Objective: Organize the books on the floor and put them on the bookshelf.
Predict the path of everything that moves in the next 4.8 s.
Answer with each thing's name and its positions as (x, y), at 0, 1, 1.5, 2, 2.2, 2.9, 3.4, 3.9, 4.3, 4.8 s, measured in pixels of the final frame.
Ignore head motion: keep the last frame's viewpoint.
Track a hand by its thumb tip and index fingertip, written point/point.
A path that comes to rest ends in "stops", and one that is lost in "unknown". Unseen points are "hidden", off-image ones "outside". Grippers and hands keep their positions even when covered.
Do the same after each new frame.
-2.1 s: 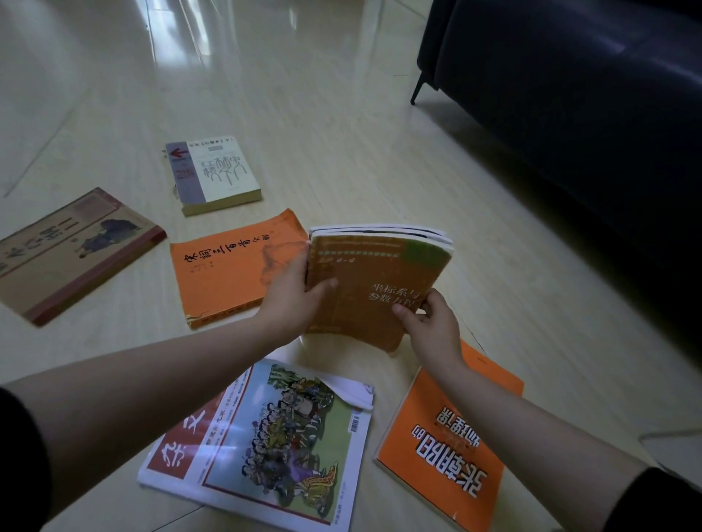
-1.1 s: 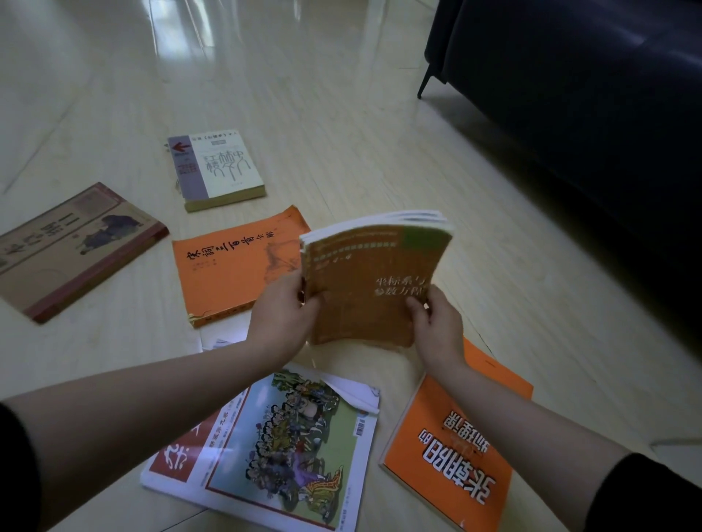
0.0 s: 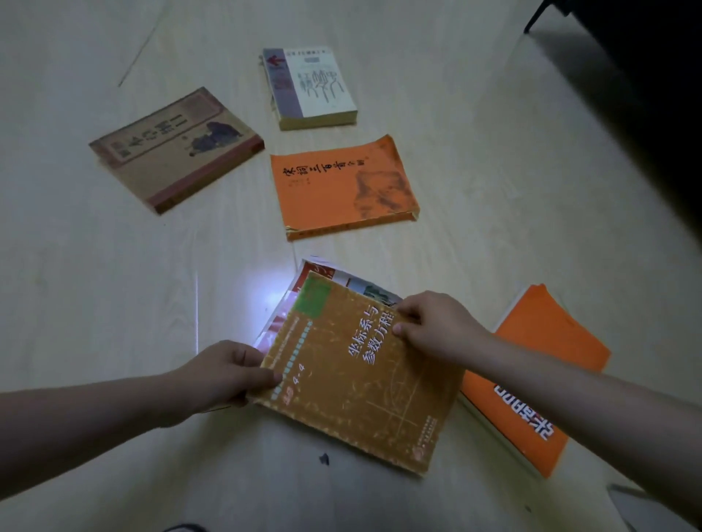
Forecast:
brown math textbook bundle: (360, 371) (362, 350) (362, 351) (365, 352) (359, 358) (388, 264) (406, 263) (400, 266) (411, 244) (558, 296)
white and red illustrated magazine: (329, 276) (329, 276) (329, 276) (289, 303) (306, 281) (398, 162) (423, 194) (421, 205) (437, 149) (626, 145)
left hand: (282, 381)/(259, 396) (274, 352)/(276, 340) (284, 354)/(260, 355) (318, 369)/(313, 385) (309, 346)/(305, 361) (347, 248)/(329, 222) (356, 248)/(360, 205) (359, 265)/(362, 244) (376, 249)/(376, 227) (531, 257)/(528, 245)
right hand: (393, 324)/(396, 325) (392, 305)/(394, 298) (390, 307)/(397, 289) (375, 327)/(393, 296) (379, 331)/(409, 326) (420, 279)/(430, 262) (427, 283)/(442, 265) (425, 282)/(443, 264) (442, 263)/(452, 246) (615, 304)/(612, 319)

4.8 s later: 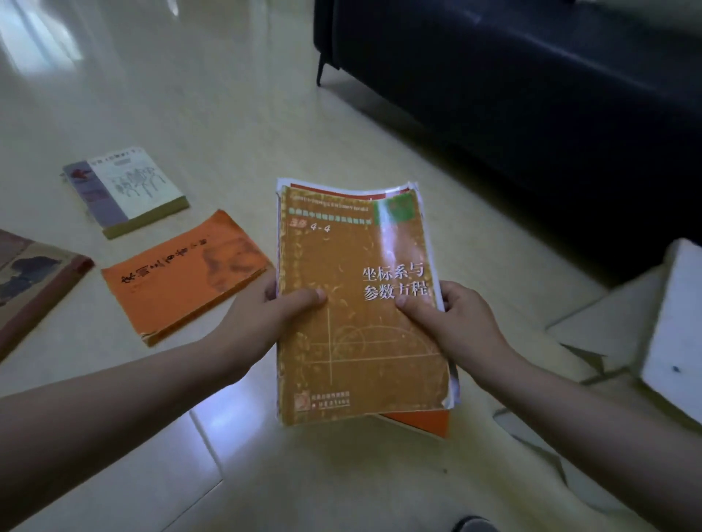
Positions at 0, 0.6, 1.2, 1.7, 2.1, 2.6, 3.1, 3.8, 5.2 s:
brown math textbook bundle: (360, 305) outside outside outside outside outside outside outside outside
white and red illustrated magazine: (349, 188) outside hidden hidden hidden hidden hidden hidden hidden
left hand: (323, 288)/(325, 276) outside/(674, 248) outside outside outside outside outside outside outside
right hand: (397, 294)/(405, 304) outside outside outside outside outside outside outside outside

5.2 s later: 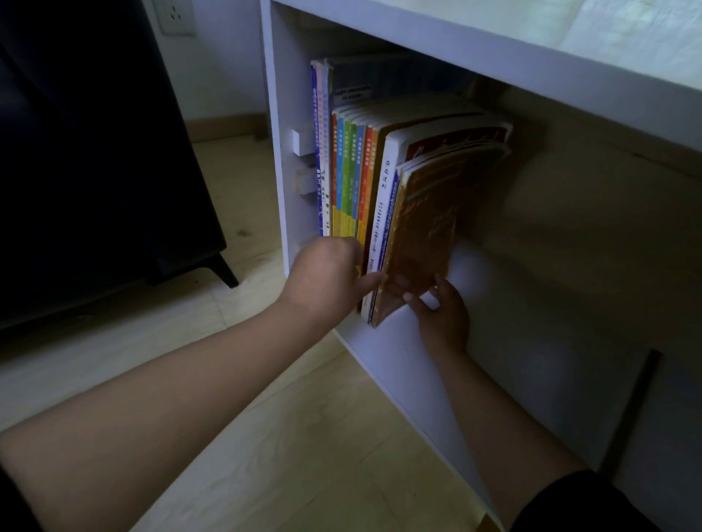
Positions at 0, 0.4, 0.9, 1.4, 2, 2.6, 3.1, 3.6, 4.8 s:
white and red illustrated magazine: (400, 159) (393, 161) (392, 162) (398, 163) (360, 192) (360, 192) hidden hidden hidden
left hand: (385, 266)/(359, 265) (378, 264)/(356, 273) (376, 279)/(360, 284) (362, 293)/(347, 298) (332, 318)/(321, 305) (21, 414)/(6, 370) unknown
right hand: (407, 291)/(437, 272) (404, 286)/(433, 268) (403, 291)/(433, 273) (407, 297)/(434, 283) (389, 308)/(408, 281) (119, 379)/(136, 320) unknown

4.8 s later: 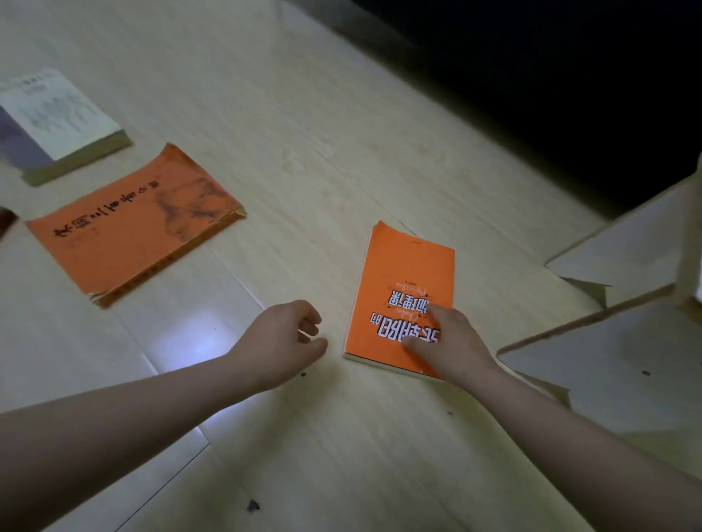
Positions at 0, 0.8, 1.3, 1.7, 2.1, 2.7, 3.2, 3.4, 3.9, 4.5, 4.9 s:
orange physics book with white title: (403, 302) (359, 291) (356, 290) (376, 325) (395, 366) (425, 326) (385, 346) (363, 371) (331, 387) (328, 393) (326, 395)
orange poetry book with black calligraphy: (137, 223) (137, 223) (141, 224) (208, 267) (222, 283) (233, 290) (294, 414) (281, 413) (244, 355) (258, 314) (255, 314)
left hand: (324, 335)/(321, 319) (260, 284)/(243, 250) (222, 279)/(189, 233) (245, 354)/(242, 303) (260, 363)/(265, 317) (258, 332)/(250, 292) (275, 359)/(273, 345) (252, 370)/(230, 353) (267, 389)/(258, 379) (269, 401)/(264, 382) (266, 400)/(271, 381)
right hand: (403, 335)/(426, 302) (346, 305)/(353, 238) (332, 301)/(359, 242) (358, 329)/(402, 278) (382, 355)/(410, 312) (430, 304)/(428, 293) (391, 312)/(388, 316) (369, 337)/(369, 342) (343, 354)/(346, 362) (334, 358)/(361, 368) (334, 371)/(360, 347)

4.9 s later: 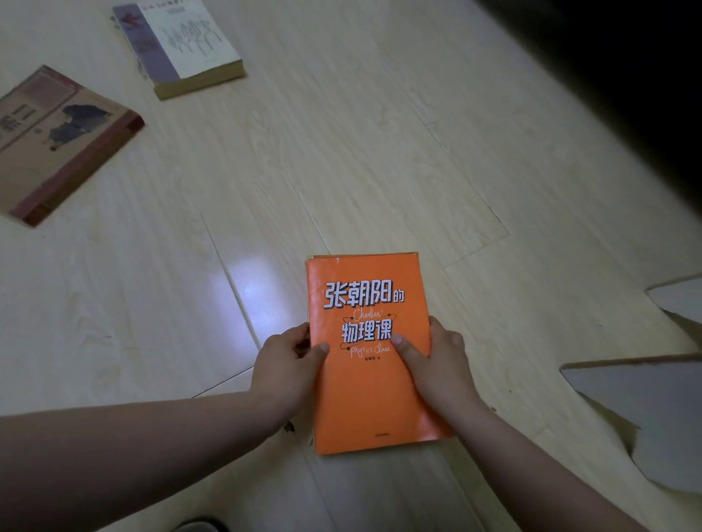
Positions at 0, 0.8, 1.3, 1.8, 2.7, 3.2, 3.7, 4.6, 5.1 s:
orange physics book with white title: (375, 353) (434, 332) hidden hidden hidden hidden hidden hidden hidden
orange poetry book with black calligraphy: (329, 257) (455, 190) hidden hidden hidden hidden hidden hidden hidden
left hand: (323, 338)/(329, 323) (394, 289)/(375, 280) outside unknown
right hand: (391, 332)/(418, 319) (458, 296)/(467, 296) outside unknown

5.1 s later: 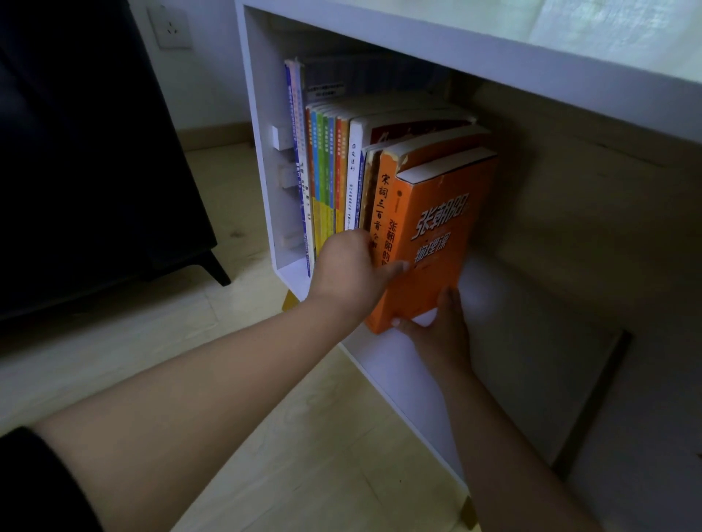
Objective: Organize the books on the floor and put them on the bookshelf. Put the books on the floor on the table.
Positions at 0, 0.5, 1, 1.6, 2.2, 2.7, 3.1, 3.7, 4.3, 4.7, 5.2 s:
orange poetry book with black calligraphy: (395, 176) (388, 174) (373, 194) (373, 194) hidden hidden hidden hidden hidden hidden hidden
left hand: (409, 256)/(379, 253) (395, 257)/(357, 262) (350, 289)/(330, 275) outside unknown
right hand: (390, 317)/(447, 280) (388, 312)/(443, 279) (399, 321)/(432, 288) (64, 323)/(60, 263) unknown

